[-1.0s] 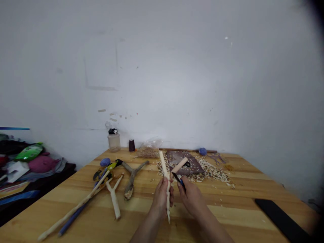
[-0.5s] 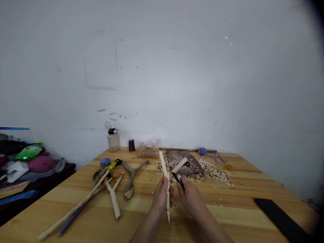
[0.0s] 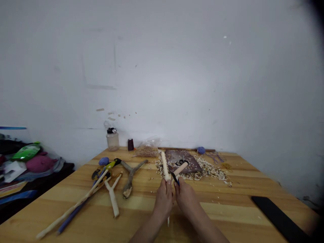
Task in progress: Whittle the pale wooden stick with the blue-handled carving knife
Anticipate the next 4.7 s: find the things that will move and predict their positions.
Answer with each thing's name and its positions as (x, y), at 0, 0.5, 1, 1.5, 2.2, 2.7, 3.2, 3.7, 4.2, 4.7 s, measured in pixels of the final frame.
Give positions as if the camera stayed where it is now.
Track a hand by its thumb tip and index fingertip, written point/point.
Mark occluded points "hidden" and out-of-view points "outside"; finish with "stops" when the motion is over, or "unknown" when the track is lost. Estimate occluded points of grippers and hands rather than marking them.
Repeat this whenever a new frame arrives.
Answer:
pale Y-shaped carved wooden stick: (168, 179) (171, 177) (167, 177) (166, 178) (168, 181) (166, 182) (167, 180) (166, 182) (172, 184) (168, 182)
blue-handled carving knife: (178, 183) (181, 191) (186, 182) (183, 183) (182, 184) (179, 184) (180, 185) (184, 183) (187, 184) (185, 185)
left hand: (170, 180)/(172, 184) (172, 182)/(171, 184) (167, 176)/(168, 182) (166, 176)/(168, 183) (168, 178)/(172, 184) (172, 192)/(170, 187) (173, 189)/(170, 182) (173, 191)/(171, 187) (178, 198)/(176, 192) (175, 190)/(172, 188)
right hand: (177, 183)/(176, 183) (175, 180)/(175, 184) (180, 178)/(180, 181) (179, 183)/(177, 183) (178, 182)/(178, 184) (178, 184)/(178, 185) (176, 183)/(175, 185) (177, 180)/(177, 179) (179, 180)/(181, 186) (184, 185)/(179, 180)

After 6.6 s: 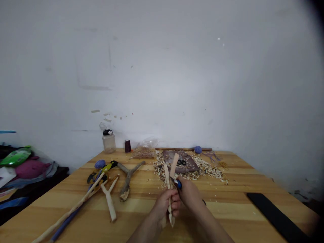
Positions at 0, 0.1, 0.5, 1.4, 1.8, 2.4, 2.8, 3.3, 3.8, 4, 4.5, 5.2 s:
pale Y-shaped carved wooden stick: (169, 186) (170, 185) (168, 184) (169, 184) (165, 183) (166, 183) (168, 185) (170, 185) (164, 182) (165, 180) (162, 178) (172, 181)
blue-handled carving knife: (181, 186) (182, 185) (187, 184) (185, 183) (182, 186) (184, 187) (182, 188) (180, 185) (186, 185) (183, 182) (180, 181) (186, 182)
left hand: (178, 190)/(174, 195) (178, 189)/(175, 196) (175, 186)/(173, 190) (175, 188)/(173, 188) (171, 185)/(170, 185) (174, 187)/(171, 188) (177, 187)/(171, 190) (179, 189)/(175, 192) (168, 182)/(169, 184) (168, 180)/(168, 182) (166, 178)/(167, 177) (175, 187)/(173, 180)
right hand: (180, 185)/(177, 185) (177, 186)/(176, 187) (177, 180)/(178, 182) (177, 183)/(177, 181) (182, 186)/(179, 185) (185, 185)/(181, 185) (185, 185)/(181, 185) (178, 183)/(176, 184) (181, 177)/(182, 179) (178, 177)/(177, 180) (175, 181)/(173, 180) (177, 177)/(180, 184)

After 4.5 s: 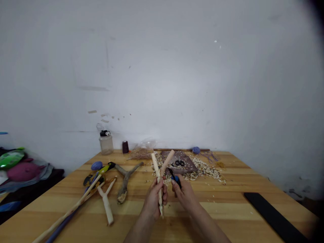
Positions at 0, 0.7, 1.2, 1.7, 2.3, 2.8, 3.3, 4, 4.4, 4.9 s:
pale Y-shaped carved wooden stick: (159, 179) (170, 182) (168, 182) (164, 181) (159, 180) (161, 181) stops
left hand: (164, 179)/(165, 178) (173, 188)/(172, 181) (172, 186)/(173, 183) unknown
right hand: (173, 182)/(171, 181) (175, 178)/(178, 185) (175, 180)/(175, 182) (175, 181)/(175, 185) (178, 180)/(177, 182) (176, 184)/(175, 184) (175, 184)/(176, 186) (174, 185)/(174, 185) (172, 184)/(171, 186) (175, 177)/(178, 184)

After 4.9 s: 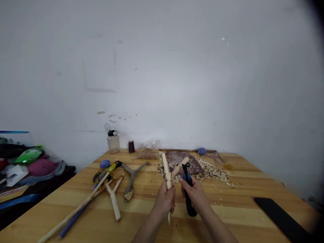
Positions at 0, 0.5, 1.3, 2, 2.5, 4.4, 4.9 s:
blue-handled carving knife: (188, 184) (188, 182) (184, 183) (181, 184) (182, 184) (182, 187) (188, 183)
left hand: (174, 186)/(173, 188) (178, 190)/(176, 191) (171, 181)/(172, 184) (172, 181)/(172, 185) (174, 185)/(174, 185) (173, 183)/(173, 186) (172, 180)/(173, 186)
right hand: (180, 178)/(184, 185) (180, 181)/(183, 186) (180, 182)/(179, 182) (179, 184)/(179, 185) (179, 185)/(178, 185) (183, 186)/(181, 183) (181, 178)/(182, 183)

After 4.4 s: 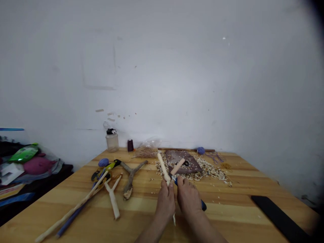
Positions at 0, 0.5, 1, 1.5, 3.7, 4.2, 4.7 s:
pale Y-shaped carved wooden stick: (168, 180) (168, 178) (167, 178) (167, 179) (178, 188) (178, 187) (180, 182)
blue-handled carving knife: (181, 186) (187, 182) (182, 184) (182, 184) (196, 183) (196, 181) (200, 178)
right hand: (182, 184)/(179, 182) (180, 177)/(181, 181) (182, 185)/(179, 179) (185, 185)/(181, 180) (189, 173)/(191, 180) (190, 172)/(191, 179) (192, 171)/(195, 179)

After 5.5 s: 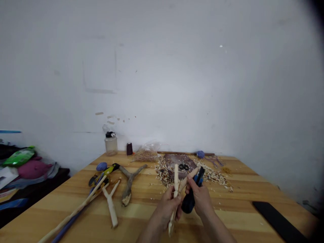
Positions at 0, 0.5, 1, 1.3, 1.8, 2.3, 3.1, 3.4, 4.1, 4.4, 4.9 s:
pale Y-shaped carved wooden stick: (177, 192) (167, 187) (167, 188) (167, 187) (168, 191) (167, 192) (179, 191) (170, 188) (167, 192) stops
blue-handled carving knife: (196, 185) (184, 188) (184, 190) (185, 190) (183, 191) (181, 192) (191, 182) (186, 191) (184, 193) (184, 194) (184, 195)
left hand: (182, 194)/(180, 190) (172, 187)/(173, 187) (173, 191)/(172, 190) (172, 195)/(173, 194) (174, 197)/(170, 199) (172, 192)/(172, 196) (179, 195)/(180, 201) (174, 189)/(172, 194) (173, 194)/(172, 195) (173, 194)/(172, 195) (176, 194)/(172, 196)
right hand: (189, 177)/(190, 185) (181, 189)/(180, 190) (182, 189)/(181, 190) (182, 190)/(182, 192) (181, 191)/(182, 193) (180, 192)/(181, 194) (183, 182)/(183, 181) (185, 190)/(180, 187) stops

